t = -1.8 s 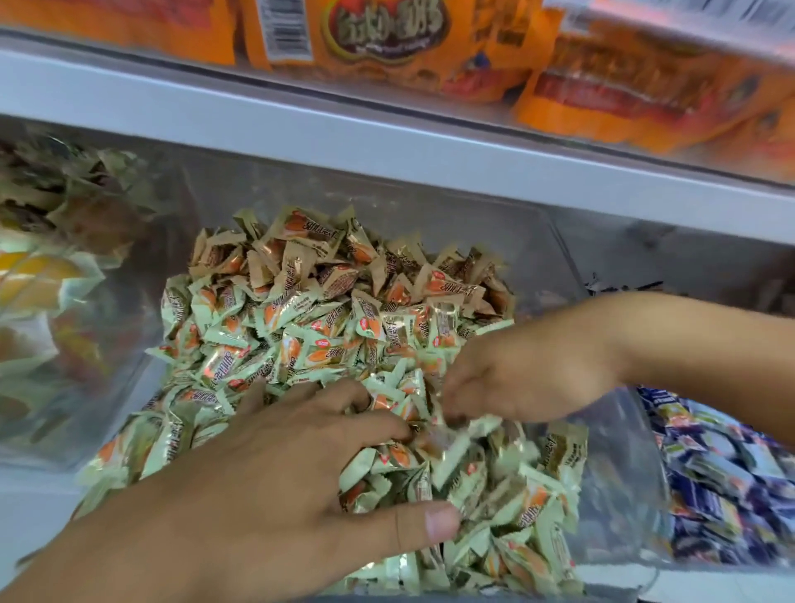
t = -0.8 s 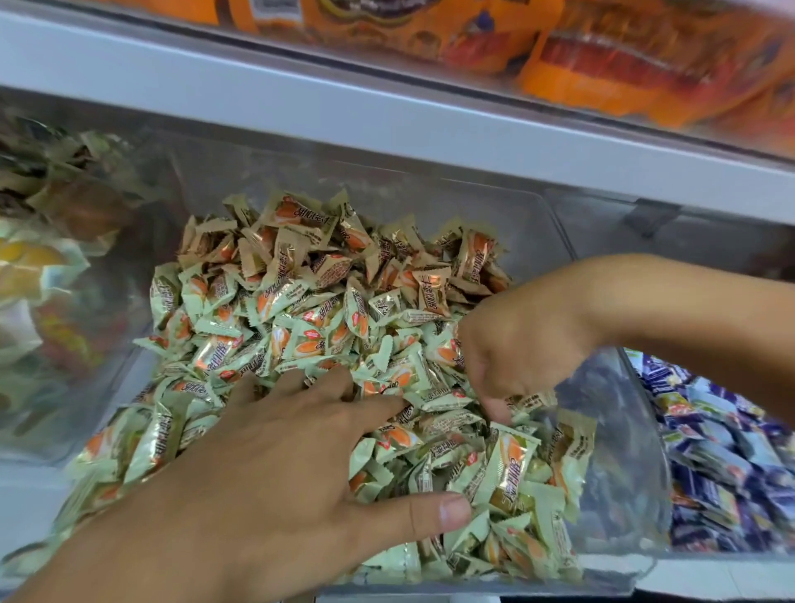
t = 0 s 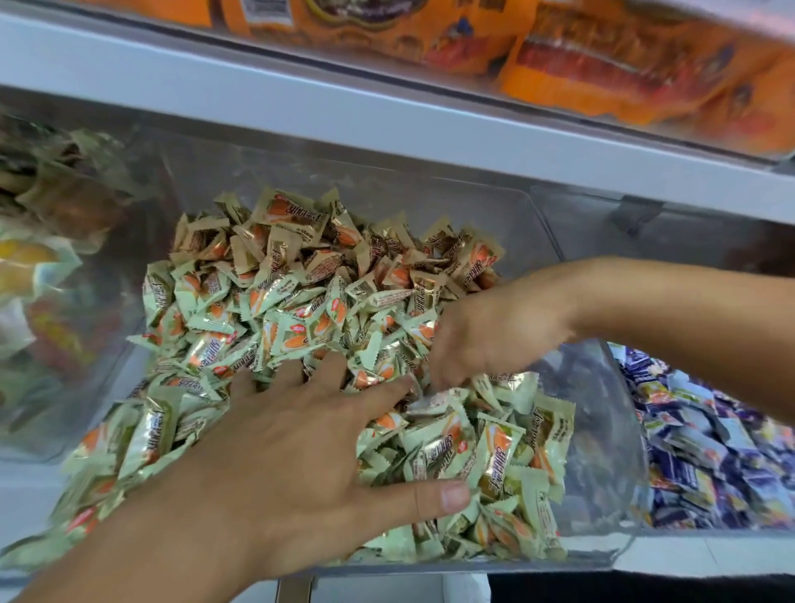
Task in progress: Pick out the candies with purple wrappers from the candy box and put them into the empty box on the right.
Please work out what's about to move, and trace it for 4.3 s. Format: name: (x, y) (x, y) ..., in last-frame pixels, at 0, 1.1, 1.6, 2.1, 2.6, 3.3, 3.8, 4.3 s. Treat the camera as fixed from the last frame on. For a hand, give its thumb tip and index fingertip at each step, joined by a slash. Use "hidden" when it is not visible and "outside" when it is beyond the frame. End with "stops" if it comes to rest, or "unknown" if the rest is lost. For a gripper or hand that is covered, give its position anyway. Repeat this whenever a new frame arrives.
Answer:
purple-wrapped candy: hidden hidden hidden (469, 397) (530, 326) hidden hidden hidden
pile of green-wrapped candies: (342, 361) (348, 362) (364, 353) (360, 362) (356, 367) (354, 365) (353, 369) (337, 365)
left hand: (466, 506)/(425, 361) (454, 508)/(406, 374) (468, 535)/(458, 402) (436, 502)/(401, 416) (521, 445)/(467, 338) (472, 475)/(418, 394) (423, 472)/(404, 397) (377, 460)/(381, 394)
right hand: (443, 381)/(449, 398) (427, 342)/(435, 364) unknown

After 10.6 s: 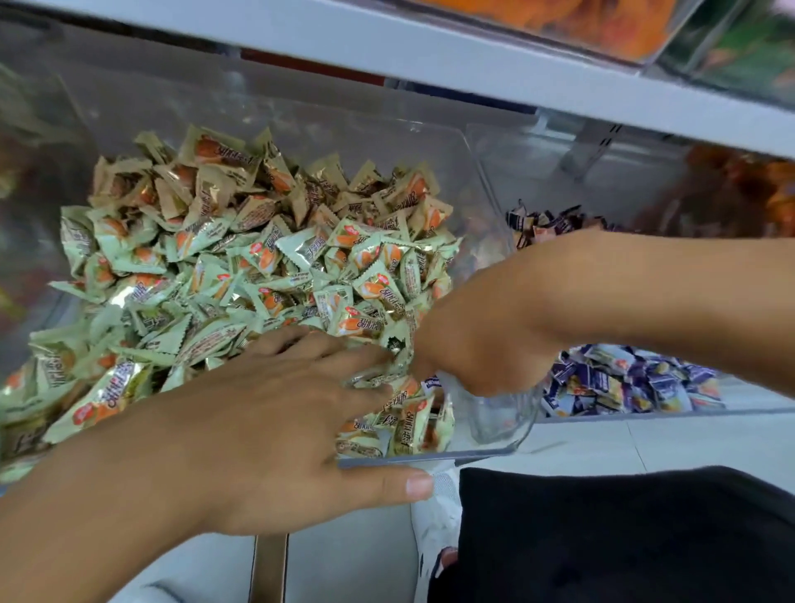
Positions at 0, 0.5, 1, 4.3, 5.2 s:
purple-wrapped candy: (431, 384) (431, 384) (418, 375) hidden hidden
purple-wrapped candy: hidden hidden hidden (287, 326) (303, 297)
pile of green-wrapped candies: (267, 298) (247, 298) (240, 294) (271, 296) (268, 294)
left hand: (430, 497)/(429, 374) (416, 507)/(404, 401) (391, 442)/(393, 393) (253, 385)/(264, 378) (234, 382)/(235, 378)

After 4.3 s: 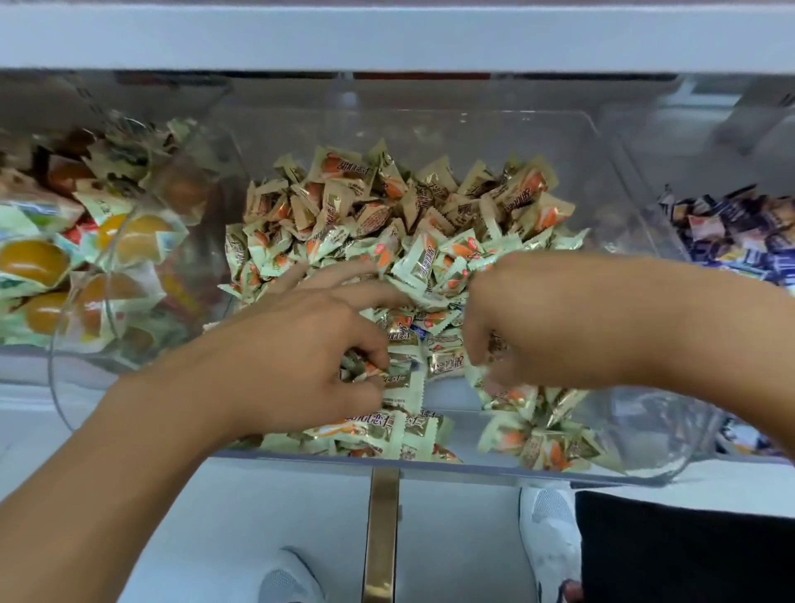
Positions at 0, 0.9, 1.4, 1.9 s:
purple-wrapped candy: (414, 332) (433, 305) (447, 286) (781, 206)
left hand: (387, 388)/(391, 381) (367, 383)/(369, 379) (419, 367)/(404, 328) (626, 295)/(625, 295)
right hand: (488, 381)/(504, 359) (412, 408)/(426, 367) (458, 294)/(474, 311) (776, 232)/(750, 250)

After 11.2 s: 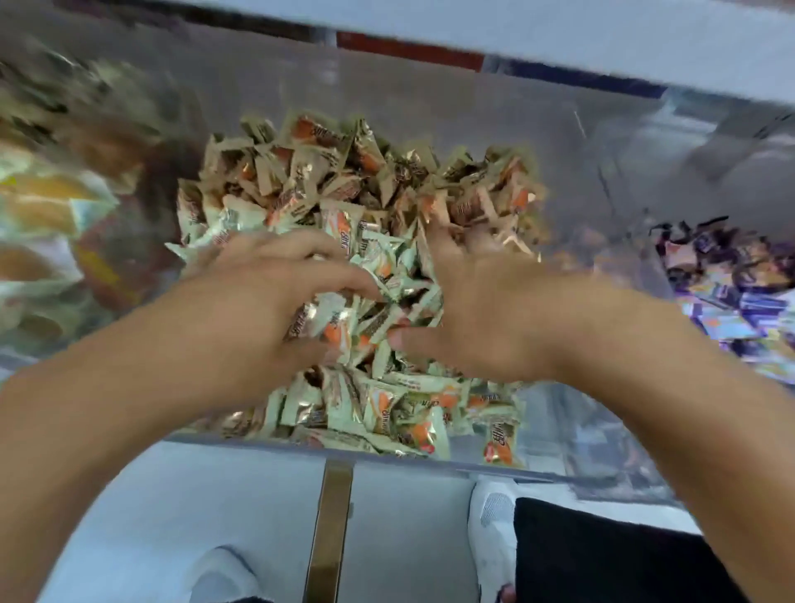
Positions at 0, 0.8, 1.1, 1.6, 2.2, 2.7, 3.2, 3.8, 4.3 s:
purple-wrapped candy: hidden hidden hidden hidden hidden hidden hidden (312, 285) (334, 282)
pile of green-wrapped candies: (366, 286) (374, 313) (368, 337) (382, 344) (378, 349) (372, 358) (357, 358) (370, 323) (364, 330)
left hand: (351, 354)/(392, 282) (314, 297)/(335, 251) (292, 313)/(244, 330) (253, 201)/(256, 191) (255, 257)/(279, 299) (186, 200)/(215, 192) (163, 189)/(213, 188) (246, 261)/(270, 209) (317, 349)/(242, 403)
right hand: (394, 342)/(426, 224) (377, 403)/(344, 313) (389, 333)/(380, 318) (302, 300)/(305, 226) (207, 182)/(201, 188) (290, 216)/(308, 253) (347, 323)/(348, 342) (291, 144)/(292, 166) (360, 319)/(335, 291)

